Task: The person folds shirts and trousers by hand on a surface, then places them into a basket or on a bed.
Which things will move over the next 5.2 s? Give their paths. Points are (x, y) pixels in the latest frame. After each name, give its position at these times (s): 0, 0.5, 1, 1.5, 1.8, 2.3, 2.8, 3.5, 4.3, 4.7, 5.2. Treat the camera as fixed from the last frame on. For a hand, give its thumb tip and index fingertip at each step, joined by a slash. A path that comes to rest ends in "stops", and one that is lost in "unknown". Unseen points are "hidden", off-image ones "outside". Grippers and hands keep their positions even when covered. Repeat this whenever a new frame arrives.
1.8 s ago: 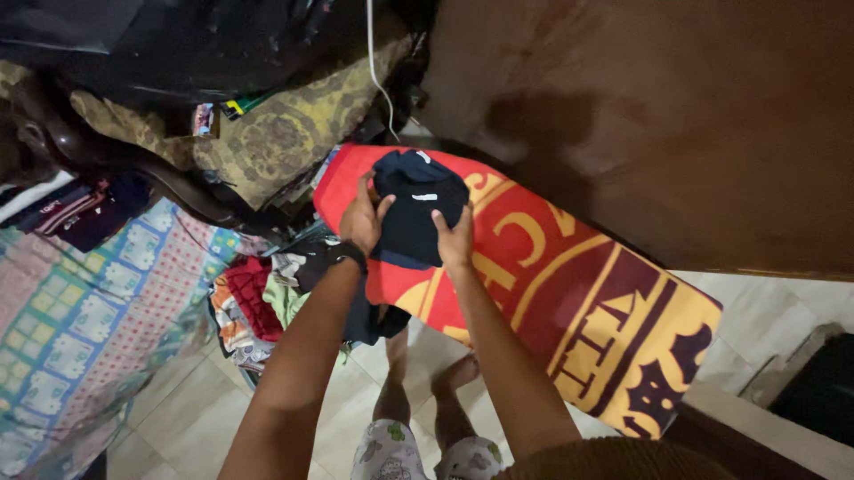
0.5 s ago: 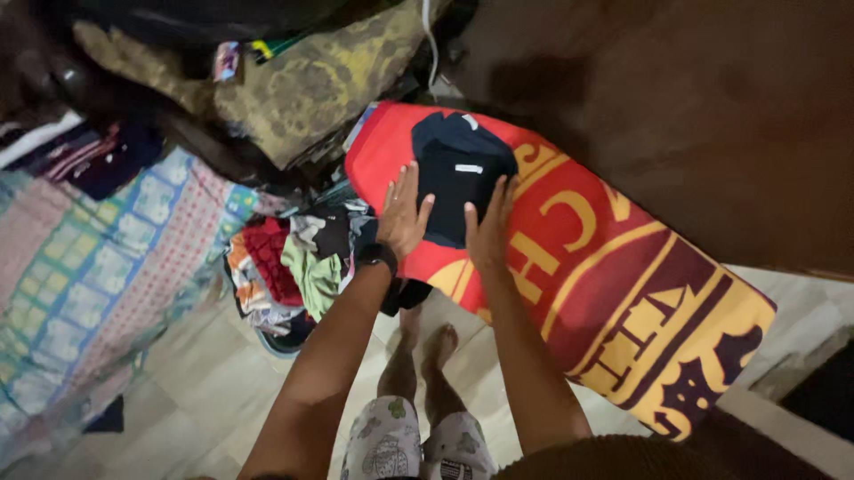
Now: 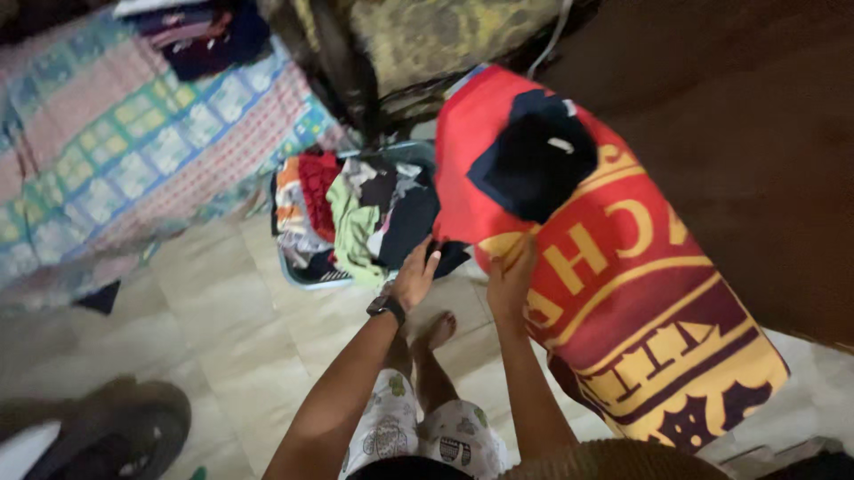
dark long-sleeved shirt: (411, 224) (411, 224) (413, 217) (401, 223) (380, 218) (332, 220) (353, 248) (356, 232) (415, 326) (447, 394) (462, 344)
left hand: (436, 252)/(427, 232) (351, 303)/(346, 293) (334, 294)/(329, 284) (345, 285)/(343, 276) (343, 243)/(335, 238) (252, 231)/(270, 224) (169, 411)/(200, 260) unknown
right hand: (499, 253)/(530, 236) (383, 286)/(385, 276) (365, 246)/(375, 233) (364, 241)/(371, 246) (327, 264)/(333, 266) (331, 267)/(343, 259) (344, 364)/(352, 338) unknown

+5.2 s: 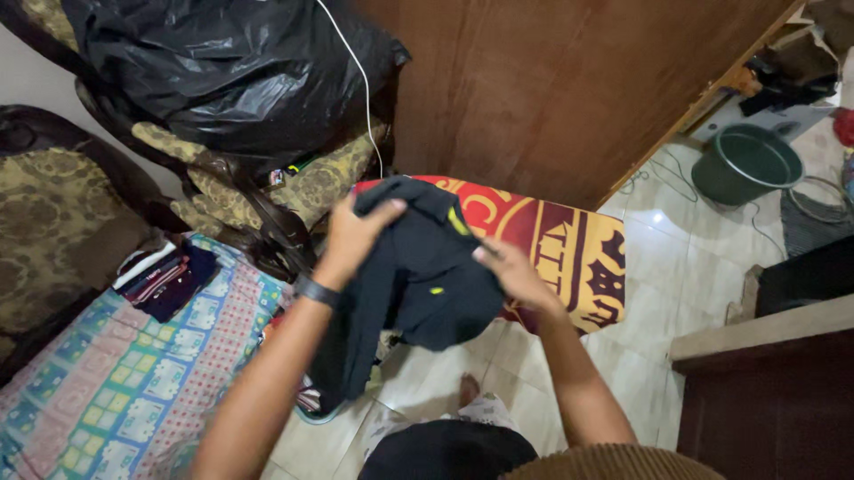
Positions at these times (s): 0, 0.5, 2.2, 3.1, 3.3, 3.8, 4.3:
dark long-sleeved shirt: (416, 273) (492, 238) (572, 242) (571, 235) (564, 201) (576, 233) (562, 265)
left hand: (394, 209)/(390, 200) (402, 156)/(400, 165) (502, 275)/(483, 257) (512, 251)/(498, 265) (504, 176)/(488, 198) (503, 230)/(510, 242) (502, 297)/(496, 304)
right hand: (474, 260)/(472, 248) (587, 237)/(587, 229) (599, 282)/(598, 280) (681, 259)/(673, 261) (699, 196)/(690, 197) (686, 270)/(673, 273) (662, 318)/(654, 326)

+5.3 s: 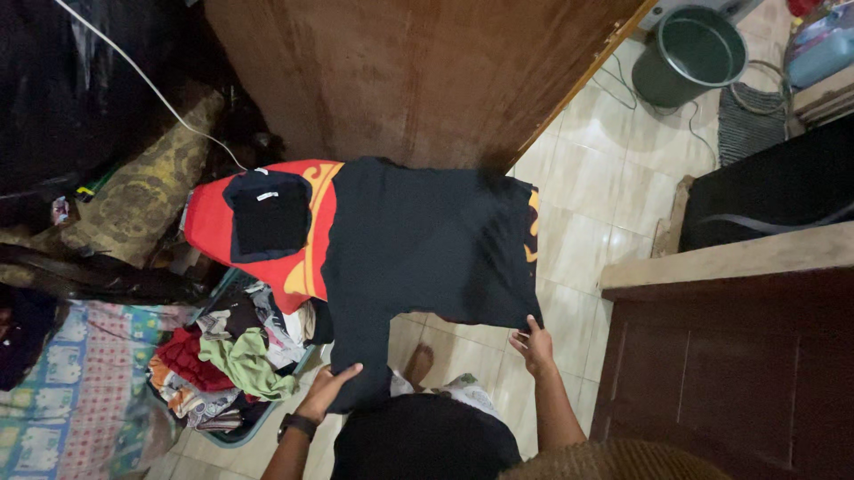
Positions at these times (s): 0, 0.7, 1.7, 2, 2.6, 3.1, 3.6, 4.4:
dark long-sleeved shirt: (427, 247) (425, 237) (446, 258) (441, 247) (453, 216) (473, 125) (432, 250) (428, 265)
left hand: (356, 363)/(355, 361) (352, 254)/(349, 266) (371, 296)/(376, 294) (360, 312)/(357, 313) (367, 249)/(352, 242) (329, 109)/(290, 65) (343, 304)/(330, 290) (369, 299)/(367, 281)
right hand: (528, 308)/(522, 312) (507, 257)/(497, 253) (501, 301)/(505, 290) (510, 264)/(522, 250) (543, 231)/(542, 229) (627, 142)/(641, 126) (504, 311)/(527, 306) (503, 319)/(506, 299)

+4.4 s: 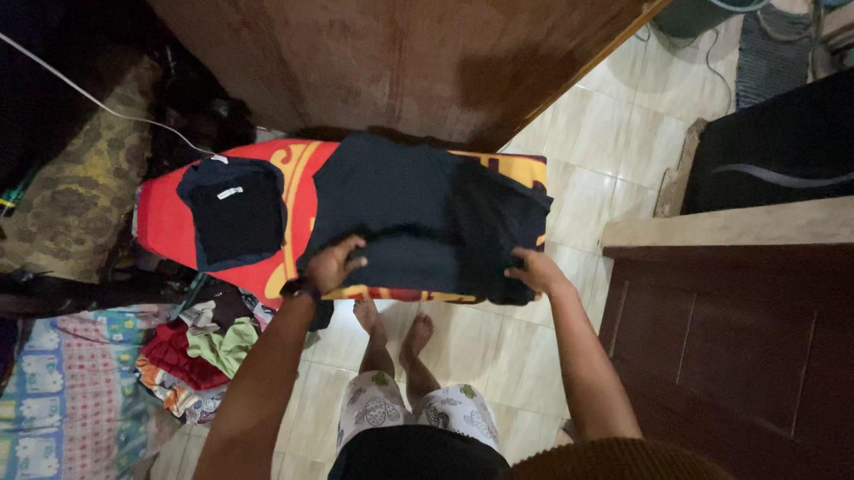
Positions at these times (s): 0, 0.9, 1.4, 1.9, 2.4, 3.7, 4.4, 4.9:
dark long-sleeved shirt: (424, 224) (423, 207) (439, 207) (435, 243) (439, 232) (436, 240) (458, 231) (457, 230)
left hand: (364, 264)/(361, 245) (343, 179)/(328, 158) (337, 131)/(339, 133) (335, 230)/(336, 226) (378, 154)/(365, 140) (380, 247)/(382, 235) (503, 231)/(514, 209) (557, 237)/(548, 218)
right hand: (505, 274)/(508, 254) (524, 196)/(537, 182) (560, 166)/(563, 163) (544, 261)/(550, 258) (534, 247)/(541, 236) (483, 205)/(464, 192) (486, 401)/(463, 386) (488, 399)/(479, 383)

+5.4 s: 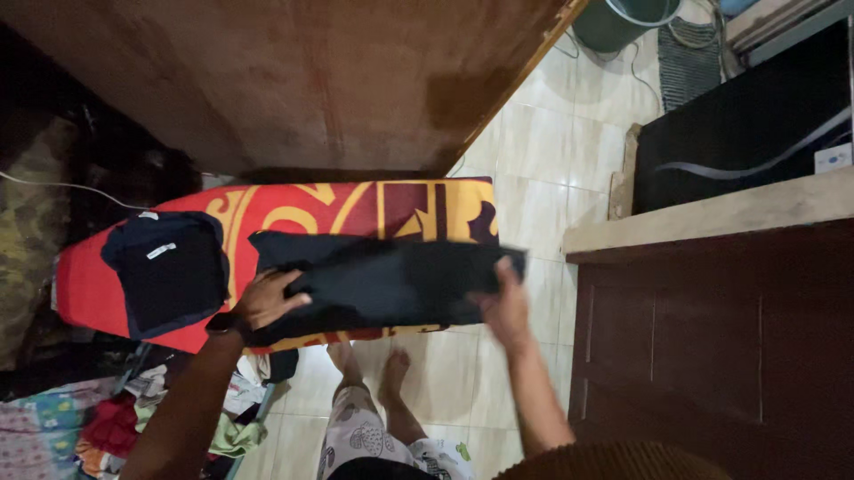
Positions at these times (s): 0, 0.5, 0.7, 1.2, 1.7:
dark long-sleeved shirt: (380, 283) (370, 291) (349, 285) (336, 284) (348, 285)
left hand: (307, 290)/(304, 277) (299, 252)/(284, 242) (275, 255)/(260, 246) (265, 250)/(242, 227) (328, 273)/(323, 257)
right hand: (497, 270)/(482, 261) (501, 269)/(504, 270) (432, 266)/(440, 257) (424, 263)/(456, 263) (428, 265)/(452, 257)

